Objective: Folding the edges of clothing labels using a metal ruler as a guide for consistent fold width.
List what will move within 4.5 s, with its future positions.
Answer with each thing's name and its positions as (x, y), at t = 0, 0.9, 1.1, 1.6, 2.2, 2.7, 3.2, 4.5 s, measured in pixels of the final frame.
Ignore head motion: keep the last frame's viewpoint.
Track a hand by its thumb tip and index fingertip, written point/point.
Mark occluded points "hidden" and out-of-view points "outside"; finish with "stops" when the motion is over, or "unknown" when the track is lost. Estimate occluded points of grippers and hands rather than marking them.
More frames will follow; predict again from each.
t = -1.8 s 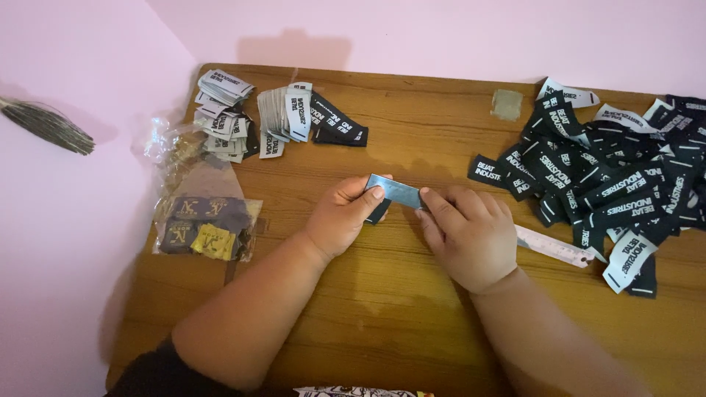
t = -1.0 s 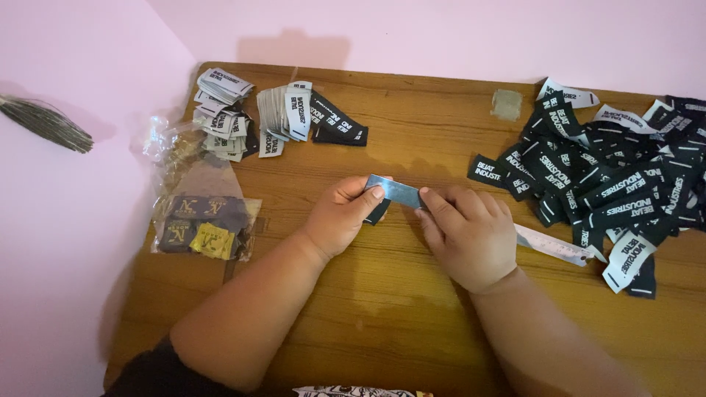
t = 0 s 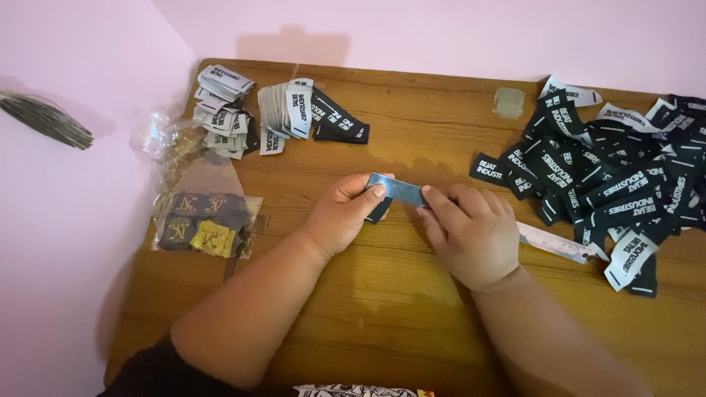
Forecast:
metal ruler: (480, 217) (475, 221) (475, 221) (475, 219) (470, 224) (465, 225) (466, 224) (505, 219)
black clothing label with white lettering: (378, 198) (360, 172) (367, 173) (388, 189) (384, 191) (381, 193) (381, 191) (391, 202)
left hand: (382, 189)/(389, 186) (347, 159)/(353, 151) (348, 159)/(359, 143) (383, 189)/(394, 171) (387, 190)/(389, 170) (383, 193)/(389, 168) (385, 192)/(389, 168) (387, 195)/(393, 179)
right hand: (426, 210)/(428, 190) (418, 211)/(426, 190) (419, 210)/(429, 189) (422, 204)/(430, 187) (418, 208)/(425, 189) (417, 212)/(423, 190) (419, 210)/(425, 188) (420, 194)/(410, 202)

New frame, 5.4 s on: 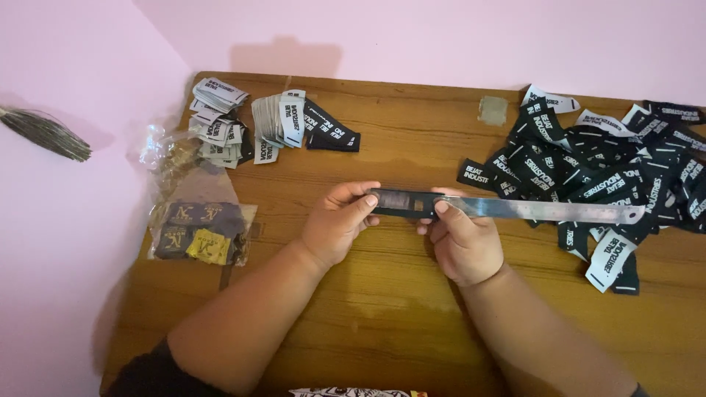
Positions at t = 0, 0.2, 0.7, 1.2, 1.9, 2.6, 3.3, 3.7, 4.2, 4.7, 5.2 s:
black clothing label with white lettering: (404, 205) (404, 205) (404, 203) (406, 205) (408, 208) (407, 205) (407, 214) (407, 210) (408, 207) (411, 210) (395, 234)
left hand: (375, 200)/(378, 185) (376, 200)/(376, 186) (376, 198)/(372, 189) (378, 200)/(374, 193) (379, 200)/(374, 192) (379, 198)/(375, 188) (378, 213)/(380, 198) (377, 207)/(377, 191) (378, 204)/(373, 194) (381, 207)/(378, 193) (394, 231)/(402, 217)
right hand: (435, 205)/(432, 189) (430, 208)/(431, 191) (432, 200)/(430, 192) (435, 200)/(435, 196) (437, 203)/(435, 199) (434, 200)/(433, 194) (433, 205)/(433, 197) (434, 206)/(436, 199) (440, 200)/(439, 195) (439, 201)/(434, 196) (418, 218)/(416, 206)

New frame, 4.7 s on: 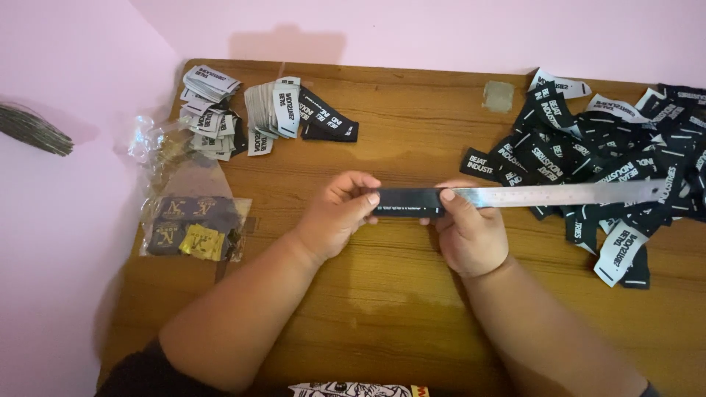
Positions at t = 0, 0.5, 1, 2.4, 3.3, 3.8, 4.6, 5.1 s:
metal ruler: (518, 195) (510, 190) (511, 206) (523, 206) (532, 207) stops
black clothing label with white lettering: (410, 203) (394, 228) (378, 209) (396, 224) stops
left hand: (379, 200)/(376, 185) (393, 225)/(402, 210) (377, 194)/(374, 185) (391, 212)/(394, 202) (387, 211)/(385, 200) (389, 210)/(387, 201) (388, 209)/(387, 196) (389, 209)/(388, 195)
right hand: (440, 193)/(435, 188) (418, 211)/(416, 199) (452, 190)/(444, 185) (413, 213)/(410, 203) (411, 211)/(409, 200) (409, 215)/(408, 201) (409, 211)/(408, 197) (410, 208)/(407, 199)

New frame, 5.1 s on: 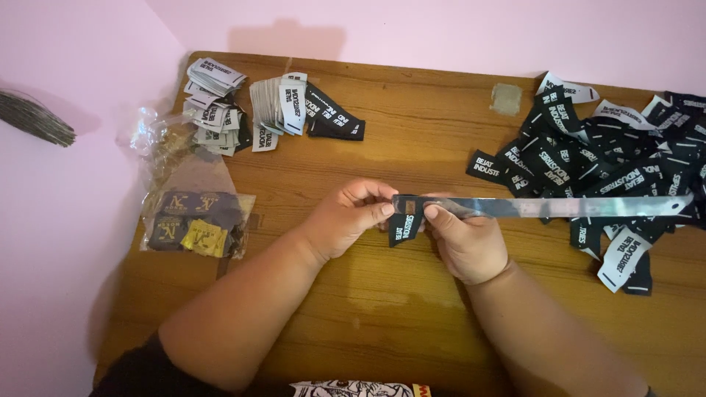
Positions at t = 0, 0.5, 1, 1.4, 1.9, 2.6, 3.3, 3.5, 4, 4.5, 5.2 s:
metal ruler: (538, 207) (547, 219) (533, 206) (526, 206) (519, 203) (517, 203) (516, 201) (515, 203) (512, 204) (508, 196) (526, 213)
black clothing label with white lettering: (406, 221) (405, 227) (403, 211) (409, 208) (414, 203) (410, 203) (412, 204) (412, 204) (406, 205) (391, 236) (391, 214)
left hand: (395, 210)/(395, 196) (394, 215)/(391, 204) (390, 206)/(376, 197) (388, 198)/(377, 190) (387, 196)/(379, 189) (390, 199)/(379, 187) (386, 194)/(377, 189) (384, 193)/(376, 190) (378, 188)/(371, 187) (388, 219)/(401, 211) (386, 193)/(390, 186)
right hand: (418, 209)/(415, 199) (406, 216)/(403, 205) (422, 208)/(426, 198) (435, 206)/(433, 195) (442, 205)/(438, 188) (438, 199)/(436, 188) (441, 199)/(439, 190) (441, 199)/(438, 188) (439, 198)/(433, 190) (416, 233)/(412, 220) (455, 203)/(455, 189)

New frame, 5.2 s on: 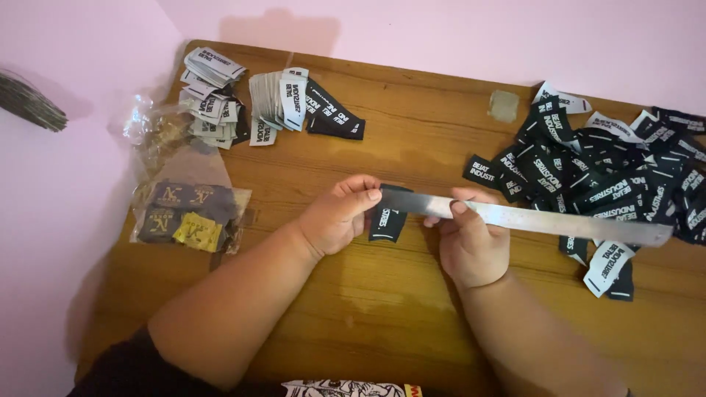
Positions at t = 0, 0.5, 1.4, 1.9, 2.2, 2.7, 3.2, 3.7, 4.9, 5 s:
metal ruler: (521, 218) (532, 224) (538, 230) (541, 230) (542, 230) (545, 228) (522, 223) (530, 219) (517, 220) (520, 220)
black clothing label with white lettering: (388, 215) (398, 218) (401, 221) (402, 222) (401, 222) (400, 230) (395, 209) (402, 196) (414, 203) (414, 205)
left hand: (384, 193)/(388, 187) (390, 202)/(392, 195) (390, 206)/(392, 199) (389, 205)/(390, 196) (389, 204)/(390, 197) (394, 219)/(400, 206) (385, 201)/(374, 193) (391, 202)/(380, 193) (386, 201)/(381, 195) (384, 202)/(378, 199)
right hand: (452, 206)/(452, 192) (441, 218)/(445, 188) (422, 212)/(419, 202) (425, 215)/(422, 202) (424, 215)/(417, 205) (410, 222)/(404, 208) (420, 212)/(414, 198) (416, 217)/(419, 206) (428, 201)/(430, 202) (430, 207)/(433, 206)

